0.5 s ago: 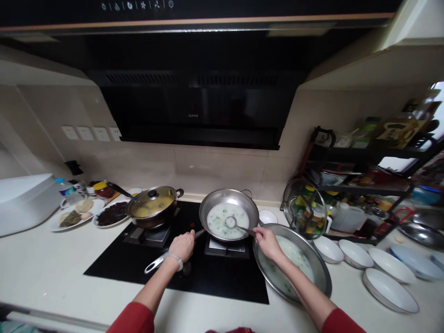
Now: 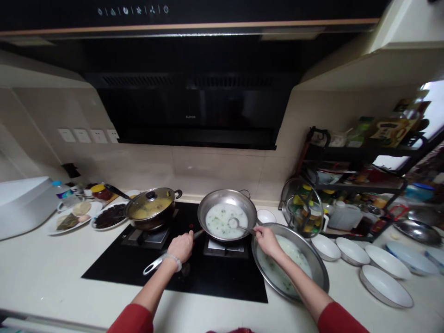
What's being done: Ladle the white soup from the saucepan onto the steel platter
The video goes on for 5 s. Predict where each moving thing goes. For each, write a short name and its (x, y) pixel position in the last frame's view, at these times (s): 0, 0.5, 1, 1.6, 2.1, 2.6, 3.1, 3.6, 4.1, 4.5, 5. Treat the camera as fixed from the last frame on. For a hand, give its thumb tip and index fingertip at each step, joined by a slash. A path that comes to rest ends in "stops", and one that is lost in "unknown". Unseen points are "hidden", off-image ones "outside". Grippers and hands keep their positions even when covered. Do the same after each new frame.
steel ladle with dark handle: (241, 228) (242, 227) (244, 226) (242, 227) (244, 227) (263, 227) (293, 256) (268, 227) (235, 231) (236, 231) (240, 230)
right hand: (257, 232)/(250, 230) (260, 231)/(253, 230) (262, 232)/(255, 229) (262, 232)/(256, 230) (264, 234)/(259, 231) (290, 241)/(284, 236) (319, 278)/(309, 271) (297, 250)/(290, 243) (251, 239)/(243, 234) (254, 236)/(247, 234) (258, 236)/(251, 232)

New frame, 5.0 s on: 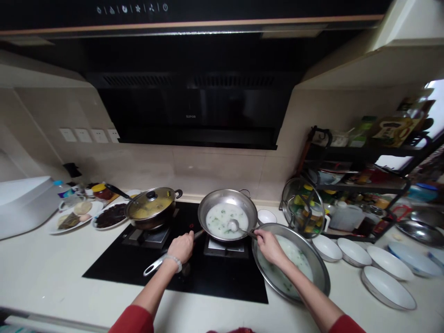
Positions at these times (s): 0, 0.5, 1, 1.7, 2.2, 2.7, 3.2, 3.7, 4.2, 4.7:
steel ladle with dark handle: (241, 230) (235, 232) (240, 230) (243, 228) (241, 231) (244, 229) (243, 230) (245, 230) (262, 227) (297, 254)
right hand: (258, 236)/(251, 232) (255, 237)/(248, 237) (260, 233)/(253, 231) (258, 234)/(251, 231) (259, 235)/(251, 235) (262, 235)/(254, 233) (264, 235)/(257, 233) (267, 236)/(259, 234) (290, 240)/(284, 235) (322, 280)/(311, 270)

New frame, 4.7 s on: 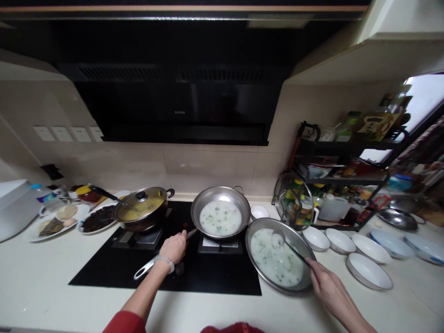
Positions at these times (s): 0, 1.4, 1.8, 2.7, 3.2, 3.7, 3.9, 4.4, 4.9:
steel ladle with dark handle: (288, 246) (230, 228) (237, 222) (240, 225) (236, 226) (239, 224) stops
right hand: (311, 269)/(301, 260) (250, 232)/(243, 228) (252, 230)/(246, 225) (255, 230)/(248, 227) (255, 229)/(248, 228) (256, 228)/(250, 227) stops

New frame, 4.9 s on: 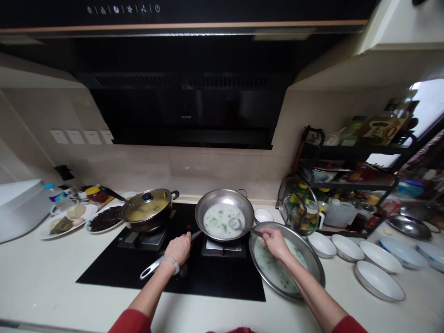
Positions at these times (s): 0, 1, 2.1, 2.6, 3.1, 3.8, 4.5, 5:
steel ladle with dark handle: (243, 228) (267, 227) (248, 225) (232, 228) (236, 227) (240, 226) stops
right hand: (263, 234)/(256, 232) (294, 239)/(287, 235) (269, 239)/(262, 233) (248, 234)/(241, 230) (254, 232)/(248, 230) (256, 232)/(249, 229) (258, 231)/(253, 229) (260, 232)/(254, 229)

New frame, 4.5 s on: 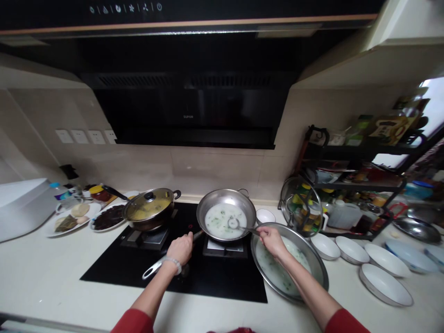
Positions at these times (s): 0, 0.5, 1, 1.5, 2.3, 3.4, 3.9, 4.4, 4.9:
steel ladle with dark handle: (241, 228) (244, 228) (245, 228) (246, 228) (288, 251) (236, 229) (241, 227) stops
right hand: (260, 232)/(255, 230) (263, 232)/(256, 230) (264, 233)/(258, 231) (265, 234)/(259, 231) (313, 265)/(305, 260) (254, 235)/(247, 231) (259, 234)/(253, 230) stops

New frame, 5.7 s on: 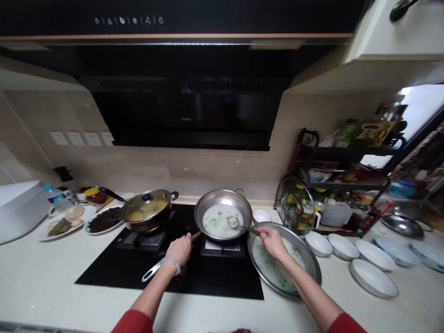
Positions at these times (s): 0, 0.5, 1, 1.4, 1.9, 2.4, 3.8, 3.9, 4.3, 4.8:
steel ladle with dark handle: (242, 227) (249, 226) (288, 250) (287, 236) (237, 227) (234, 230) (238, 226) (239, 226) (241, 225) (267, 230)
right hand: (260, 233)/(254, 231) (271, 234)/(265, 230) (314, 265)/(307, 261) (309, 262)/(300, 252) (254, 236)/(247, 231) (253, 233)/(247, 231) (257, 230)/(251, 229) (257, 230)/(252, 229) (261, 230)/(255, 229) (295, 241)/(288, 237)

